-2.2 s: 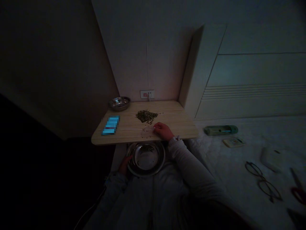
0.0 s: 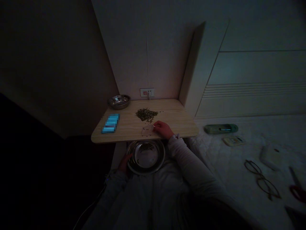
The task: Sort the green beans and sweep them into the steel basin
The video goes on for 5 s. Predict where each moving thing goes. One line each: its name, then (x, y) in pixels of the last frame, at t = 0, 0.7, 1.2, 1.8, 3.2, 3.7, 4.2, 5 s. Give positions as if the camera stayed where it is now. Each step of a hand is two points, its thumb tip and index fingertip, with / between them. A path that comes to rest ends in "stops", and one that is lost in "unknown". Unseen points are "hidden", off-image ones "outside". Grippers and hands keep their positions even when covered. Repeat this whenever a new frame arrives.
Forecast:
clear plastic scraper: (148, 130) (148, 129) (148, 129) (149, 129) (151, 124) (150, 124) stops
right hand: (155, 129)/(153, 127) (155, 129)/(153, 129) (155, 129)/(153, 129) (156, 128)/(154, 128) (158, 123)/(158, 122) (158, 124)/(156, 123) stops

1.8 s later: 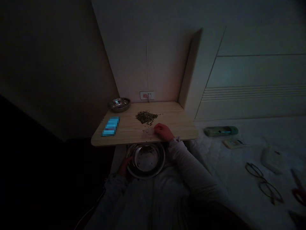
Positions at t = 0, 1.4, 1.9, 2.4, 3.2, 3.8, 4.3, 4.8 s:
right hand: (156, 131)/(154, 130) (158, 125)/(158, 124) (157, 126)/(156, 125) (157, 126)/(156, 125) (157, 127)/(155, 126) stops

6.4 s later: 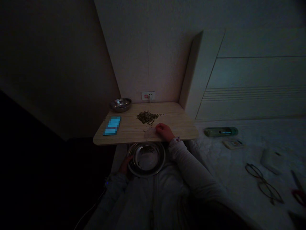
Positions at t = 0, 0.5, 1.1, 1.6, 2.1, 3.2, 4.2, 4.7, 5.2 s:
clear plastic scraper: (151, 132) (150, 133) (151, 132) (151, 124) (149, 125) (147, 129) (146, 130) (142, 127) (142, 131)
right hand: (157, 130)/(156, 130) (157, 130)/(156, 131) (157, 130)/(156, 130) (158, 124)/(157, 123) (155, 127)/(153, 125) (155, 129)/(153, 128) (155, 130)/(153, 128) (149, 129)/(147, 124) (150, 130)/(146, 127)

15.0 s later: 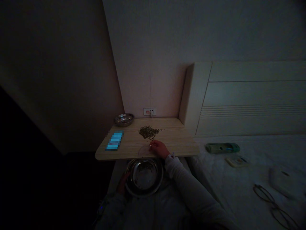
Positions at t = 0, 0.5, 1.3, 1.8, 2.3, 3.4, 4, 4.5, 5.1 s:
clear plastic scraper: (144, 151) (144, 151) (151, 137) (160, 135) (159, 137) (159, 137) (159, 137) (158, 138) (156, 140)
large steel basin: (144, 177) (144, 177) (150, 176) stops
left hand: (130, 172)/(131, 172) (130, 171)/(132, 171) (137, 176)/(136, 175) (136, 180)/(136, 176) (138, 173)/(137, 173) (139, 171)/(138, 172) stops
right hand: (152, 147)/(149, 146) (151, 149)/(149, 148) (158, 140)/(157, 139) (168, 136)/(166, 135) (166, 138)/(165, 136) (166, 137)/(164, 135) (165, 138)/(163, 136) (166, 138)/(163, 136) (163, 140)/(161, 138)

